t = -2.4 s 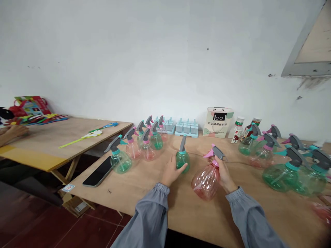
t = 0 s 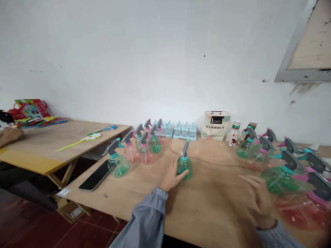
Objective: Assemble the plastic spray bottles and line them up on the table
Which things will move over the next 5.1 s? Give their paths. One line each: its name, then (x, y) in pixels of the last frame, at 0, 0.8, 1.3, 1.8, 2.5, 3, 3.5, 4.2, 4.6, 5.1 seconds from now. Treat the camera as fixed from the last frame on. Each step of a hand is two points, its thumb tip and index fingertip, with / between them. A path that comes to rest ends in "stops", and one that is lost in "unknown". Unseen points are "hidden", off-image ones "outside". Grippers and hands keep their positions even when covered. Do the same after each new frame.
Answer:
green spray bottle: (184, 165) (191, 171) (199, 172) (203, 175) (203, 177) (202, 177) (200, 176) (203, 173) (222, 162) (224, 161)
pink spray bottle: (146, 152) (144, 150) (172, 161) (176, 161) stops
left hand: (187, 170)/(181, 157) (150, 146)/(137, 142) (176, 161)/(168, 155) (179, 164)/(172, 154) stops
right hand: (246, 181)/(243, 174) (188, 160)/(196, 148) (203, 155)/(200, 154) (208, 156)/(202, 152) (208, 157)/(206, 155) (207, 158)/(203, 155) (206, 158)/(204, 154) (209, 156)/(208, 155) (220, 151)/(222, 150) (218, 164)/(235, 155)

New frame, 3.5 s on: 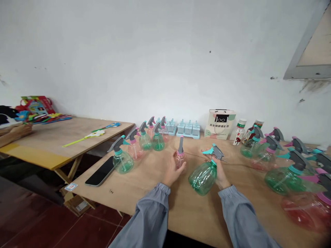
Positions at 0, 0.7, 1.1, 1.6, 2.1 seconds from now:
green spray bottle: (204, 174) (208, 171) (227, 160) (228, 160) (232, 148)
right hand: (211, 157)/(209, 153) (214, 154)/(213, 154) (225, 150)/(227, 148) (222, 162)/(240, 154) (225, 150)/(240, 150)

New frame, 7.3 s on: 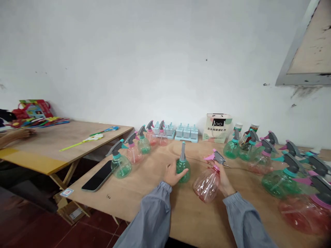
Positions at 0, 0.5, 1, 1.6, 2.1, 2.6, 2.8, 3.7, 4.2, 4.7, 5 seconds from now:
pink spray bottle: (208, 181) (233, 168) (241, 168) (246, 159) (243, 158) stops
green spray bottle: (183, 167) (182, 167) (182, 167) (182, 167) (183, 168) (184, 167) (192, 172) (200, 178) (204, 180) (208, 182) (207, 183)
pink spray bottle: (162, 136) (162, 136) (162, 136) (162, 136) (162, 136) (162, 136) (162, 136) (164, 135) (180, 164) stops
left hand: (186, 169)/(180, 160) (186, 169)/(180, 160) (186, 169)/(181, 160) (186, 169)/(181, 160) (186, 169)/(181, 160) (189, 172)/(182, 161) (198, 182)/(189, 165) (170, 139)/(166, 135) (185, 169)/(177, 158) (184, 167)/(179, 160) (184, 167)/(179, 160)
right hand: (213, 161)/(211, 161) (231, 157)/(236, 156) (232, 167)/(251, 162) (237, 163)/(254, 160) (235, 162)/(251, 158) (231, 162)/(246, 158) (211, 168)/(218, 157) (198, 170)/(199, 158) (199, 169)/(201, 157) (210, 164)/(205, 160) (211, 163)/(207, 160)

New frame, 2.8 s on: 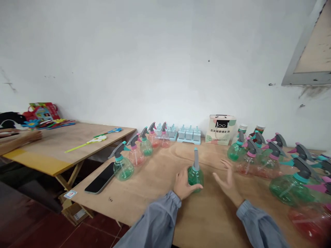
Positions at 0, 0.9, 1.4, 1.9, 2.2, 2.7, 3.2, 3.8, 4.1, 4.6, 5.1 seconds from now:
green spray bottle: (195, 176) (204, 183) (208, 185) (212, 187) (211, 188) (212, 188) (211, 186) (220, 179) (256, 181) (259, 180) (261, 180)
pink spray bottle: (164, 138) (166, 137) (182, 167) (183, 170) stops
left hand: (201, 186)/(192, 168) (173, 141)/(168, 137) (188, 172)/(179, 161) (187, 171)/(181, 163) stops
right hand: (215, 171)/(222, 160) (202, 174)/(202, 161) (202, 172)/(204, 160) (214, 168)/(209, 164) (215, 167)/(211, 164) (215, 167)/(212, 166) (216, 167)/(214, 166) (219, 168)/(222, 162) (256, 167)/(259, 166) unknown

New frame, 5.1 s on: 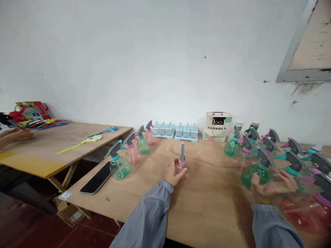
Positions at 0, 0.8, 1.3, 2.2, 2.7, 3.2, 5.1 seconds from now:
pink spray bottle: (182, 167) (198, 177) (205, 178) (206, 178) (206, 180) (205, 178) (276, 197)
green spray bottle: (119, 165) (118, 162) (155, 163) (179, 167) (180, 166) (179, 167) (190, 175)
left hand: (186, 169)/(181, 161) (123, 157)/(97, 164) (159, 156)/(151, 155) (179, 166)/(175, 158) (180, 166)/(176, 158) (181, 166)/(176, 157) (191, 181)/(189, 164)
right hand: (244, 173)/(266, 174) (194, 165)/(198, 150) (203, 164)/(204, 162) (213, 157)/(209, 154) (210, 157)/(208, 157) (212, 157)/(211, 156) (198, 175)/(200, 159)

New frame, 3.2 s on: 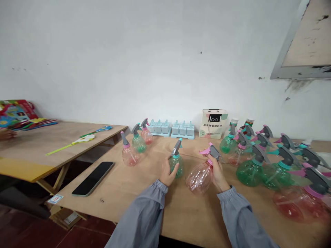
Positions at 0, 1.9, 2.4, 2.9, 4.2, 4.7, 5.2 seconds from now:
pink spray bottle: (201, 175) (268, 192) stops
green spray bottle: (175, 165) (186, 172) (196, 175) (200, 176) (201, 178) (200, 179) (199, 180)
pink spray bottle: (130, 154) (130, 154) (128, 153) (165, 161) (173, 162) stops
left hand: (177, 164)/(172, 156) (187, 179)/(185, 162) (136, 149)/(119, 149) (172, 164)/(162, 158) (176, 167)/(171, 157) (176, 167)/(171, 157) unknown
right hand: (208, 154)/(207, 153) (194, 173)/(196, 156) (192, 163)/(195, 149) (203, 156)/(199, 149) (204, 157)/(198, 150) (205, 158)/(201, 156) (204, 159)/(199, 156)

